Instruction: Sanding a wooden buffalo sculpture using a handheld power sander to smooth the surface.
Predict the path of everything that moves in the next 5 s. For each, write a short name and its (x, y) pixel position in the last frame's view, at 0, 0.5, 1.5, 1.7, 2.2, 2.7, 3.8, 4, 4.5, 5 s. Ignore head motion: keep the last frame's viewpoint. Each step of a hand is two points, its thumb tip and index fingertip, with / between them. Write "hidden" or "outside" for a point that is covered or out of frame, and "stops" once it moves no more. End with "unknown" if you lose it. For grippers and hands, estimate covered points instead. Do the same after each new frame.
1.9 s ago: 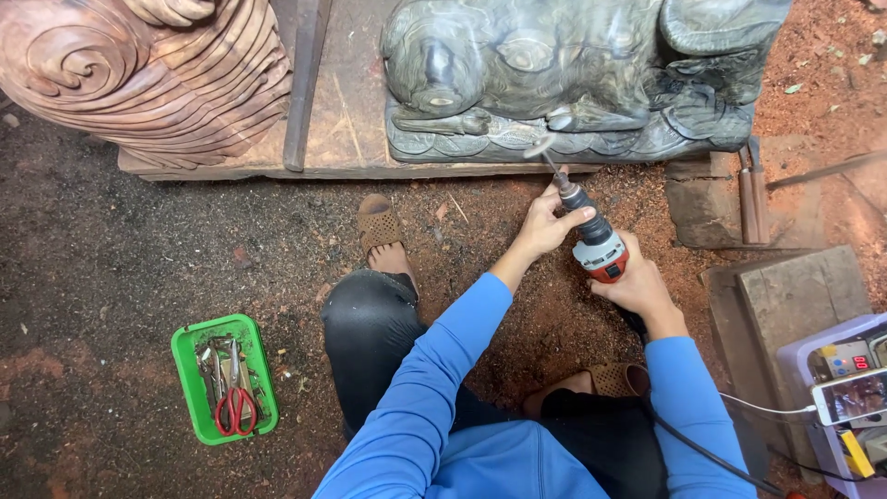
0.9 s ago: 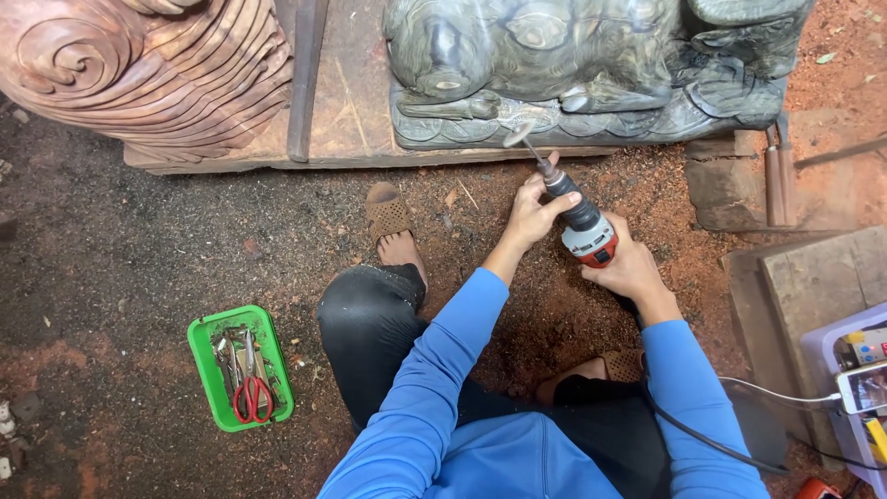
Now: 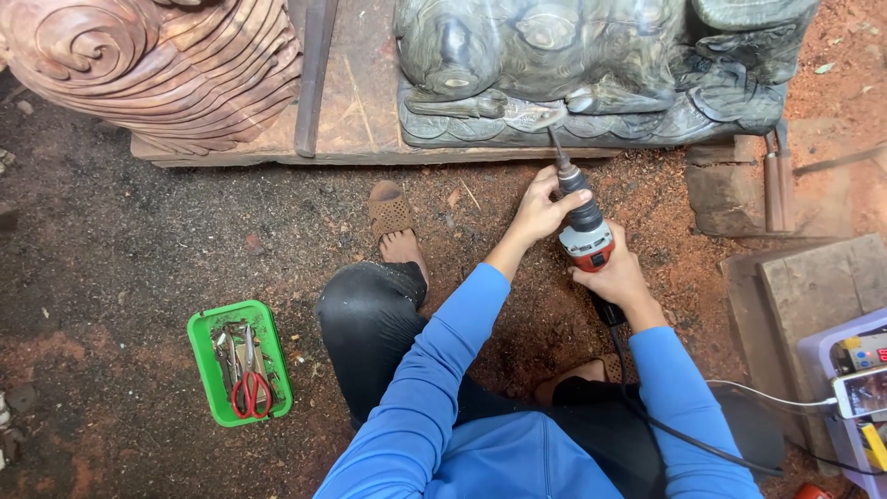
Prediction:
red and black handheld power sander: (588, 240) (556, 243) (492, 229) (494, 232) (502, 229) (498, 222) (492, 216) (491, 217) (498, 221) (498, 222)
left hand: (589, 197)/(579, 188) (548, 200)/(540, 187) (469, 177)/(474, 171) (478, 181)/(480, 175) (518, 183)/(505, 171) (511, 177)/(500, 166) (501, 180)/(492, 167) (497, 180)/(489, 167) (511, 182)/(498, 168) (513, 179)/(500, 167)
right hand: (566, 272)/(595, 224) (543, 278)/(564, 227) (486, 269)/(501, 213) (484, 273)/(503, 219) (475, 254)/(507, 212) (470, 247)/(502, 201) (469, 246)/(498, 198) (470, 245)/(497, 197) (471, 249)/(501, 201) (475, 250)/(504, 205)

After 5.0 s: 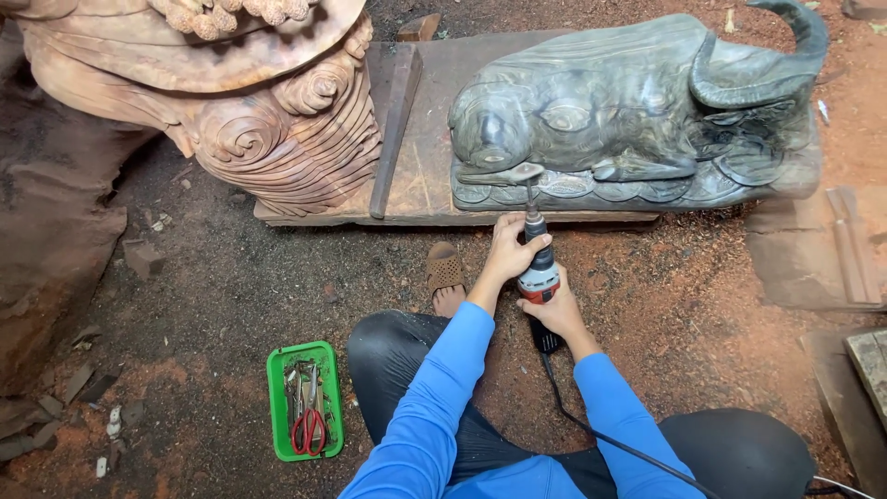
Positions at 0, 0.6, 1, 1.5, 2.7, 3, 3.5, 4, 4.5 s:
red and black handheld power sander: (538, 279) (528, 291) (541, 293) (553, 300) (547, 283) (541, 282) (654, 305) (800, 245) (807, 216)
left hand: (550, 239)/(540, 230) (554, 245)/(544, 236) (547, 247)/(538, 237) (557, 256)/(550, 248) (541, 241)/(535, 236) (536, 239)/(533, 236) (482, 193)/(446, 176) (445, 93)/(446, 79) (473, 92)/(470, 75)
right hand: (516, 304)/(545, 264) (502, 311)/(535, 281) (530, 325)/(554, 287) (544, 332)/(563, 289) (526, 313)/(551, 265) (524, 313)/(548, 264) (605, 305)/(636, 297) (750, 254)/(771, 238) (777, 232)/(762, 206)

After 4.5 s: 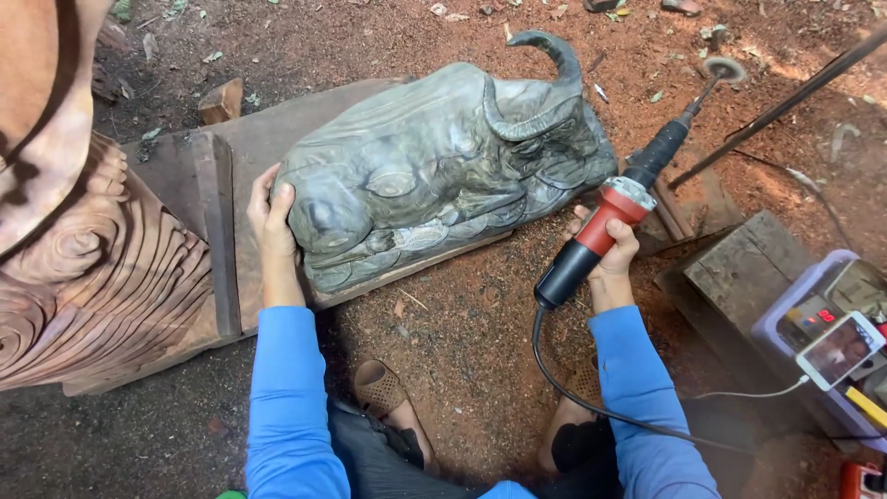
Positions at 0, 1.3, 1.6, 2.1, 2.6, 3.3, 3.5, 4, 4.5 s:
red and black handheld power sander: (624, 202) (498, 322) (497, 333) (525, 298) (515, 295) (505, 294) (501, 295) stops
left hand: (289, 182)/(280, 162) (486, 268)/(478, 258) (499, 254)/(496, 244) (526, 222)/(521, 226) (523, 220)/(518, 226) (516, 222)/(512, 223) stops
right hand: (609, 223)/(590, 202) (489, 356)/(503, 299) (489, 371)/(518, 289) (522, 330)/(529, 269) (519, 321)/(526, 266) (516, 313)/(529, 264) (510, 315)/(526, 265) (510, 314)/(527, 267) (501, 318)/(519, 266)

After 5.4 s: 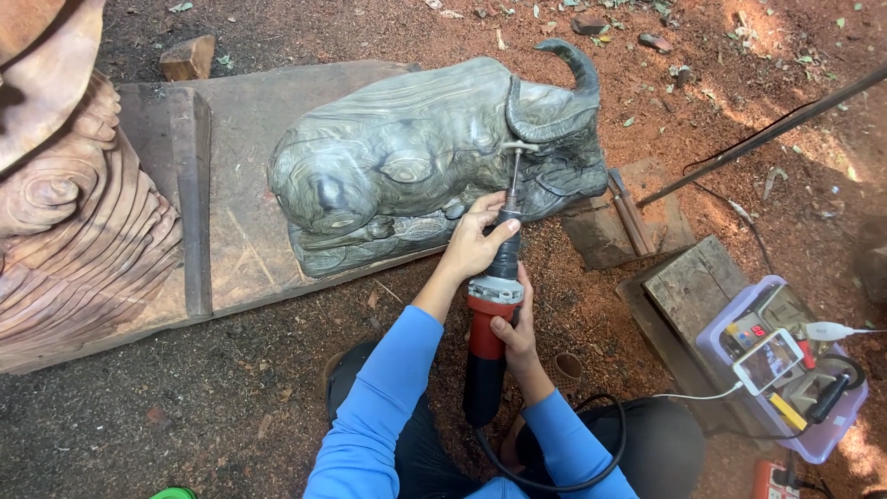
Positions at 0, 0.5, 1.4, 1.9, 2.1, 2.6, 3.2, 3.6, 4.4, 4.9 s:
red and black handheld power sander: (495, 294) (494, 295) (525, 283) (533, 271) (530, 274) (533, 276) (543, 267) stops
left hand: (519, 225)/(516, 220) (516, 227)/(514, 222) (534, 225)/(527, 227) (545, 211)/(538, 206) (545, 213)/(538, 206) (540, 212)/(536, 207) (546, 205)/(539, 199) (547, 204)/(538, 200) (531, 200)/(530, 211) (536, 206)/(531, 215)
right hand: (495, 320)/(521, 263) (490, 322)/(517, 265) (513, 319)/(543, 252) (523, 302)/(552, 239) (519, 305)/(549, 242) (523, 307)/(570, 244) (524, 296)/(560, 235) (526, 294)/(557, 233) (540, 290)/(564, 231) (539, 293)/(562, 235)

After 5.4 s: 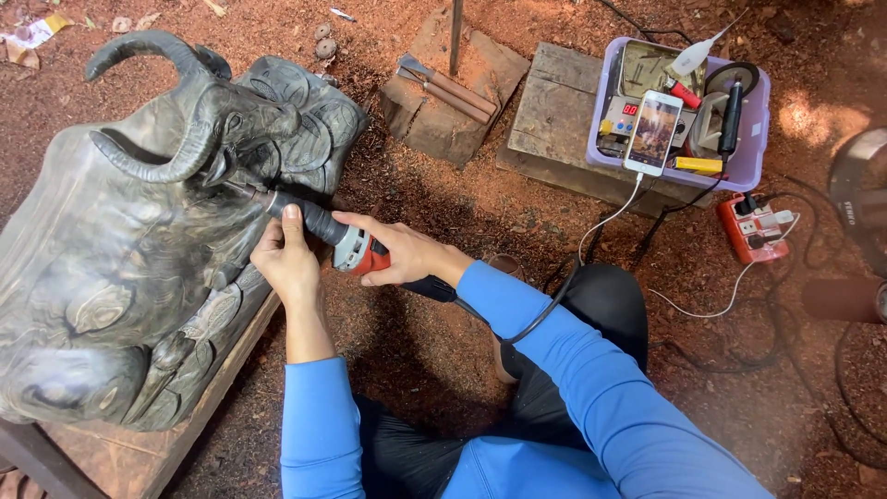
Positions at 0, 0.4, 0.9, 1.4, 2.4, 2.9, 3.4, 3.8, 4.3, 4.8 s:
red and black handheld power sander: (355, 249) (355, 252) (363, 260) (353, 278) (326, 291) (325, 291) (336, 315) (348, 325) (364, 318) (405, 247)
left hand: (291, 206)/(305, 217) (291, 210)/(305, 223) (310, 212)/(312, 211) (305, 219)/(309, 227) (277, 222)/(285, 234) (282, 221)/(289, 231) (293, 249)/(283, 242) (310, 260)/(307, 276) (321, 252)/(318, 270) (343, 203)/(349, 232)
right hand: (363, 283)/(336, 214) (362, 286)/(336, 216) (369, 296)/(346, 222) (351, 321)/(335, 238) (316, 348)/(307, 255) (316, 342)/(306, 250) (321, 366)/(324, 275) (332, 381)/(338, 286) (358, 370)/(348, 281) (416, 298)/(375, 221)

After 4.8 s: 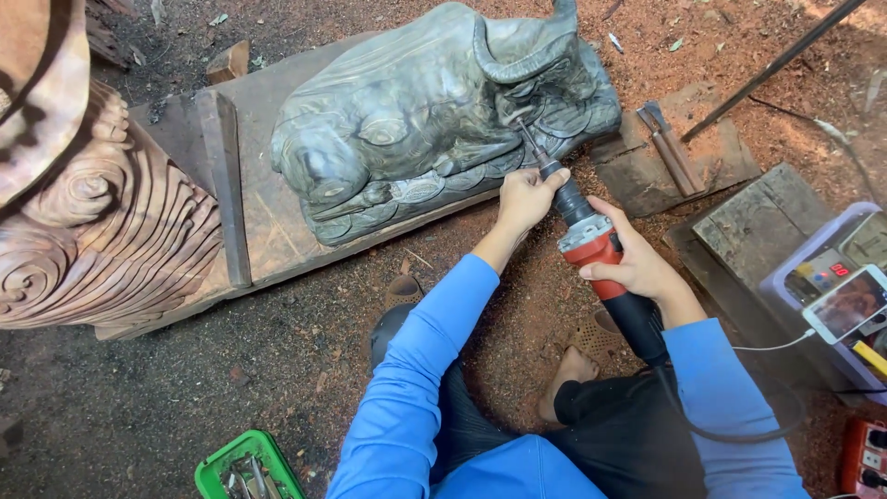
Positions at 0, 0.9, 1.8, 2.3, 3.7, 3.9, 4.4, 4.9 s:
red and black handheld power sander: (589, 238) (578, 283) (512, 266) (514, 275) (502, 264) (510, 266) (558, 260) (566, 255)
left hand: (562, 174)/(548, 198) (589, 219)/(575, 227) (532, 202)/(515, 208) (541, 211)/(522, 215) (529, 199)/(512, 205) (526, 204)/(508, 208) (547, 195)/(530, 206) (552, 193)/(535, 202)
right hand: (574, 280)/(584, 202) (551, 310)/(591, 247) (483, 285)/(534, 236) (486, 292)/(536, 245) (478, 281)/(529, 236) (489, 286)/(535, 237) (558, 288)/(578, 229) (562, 282)/(577, 222)

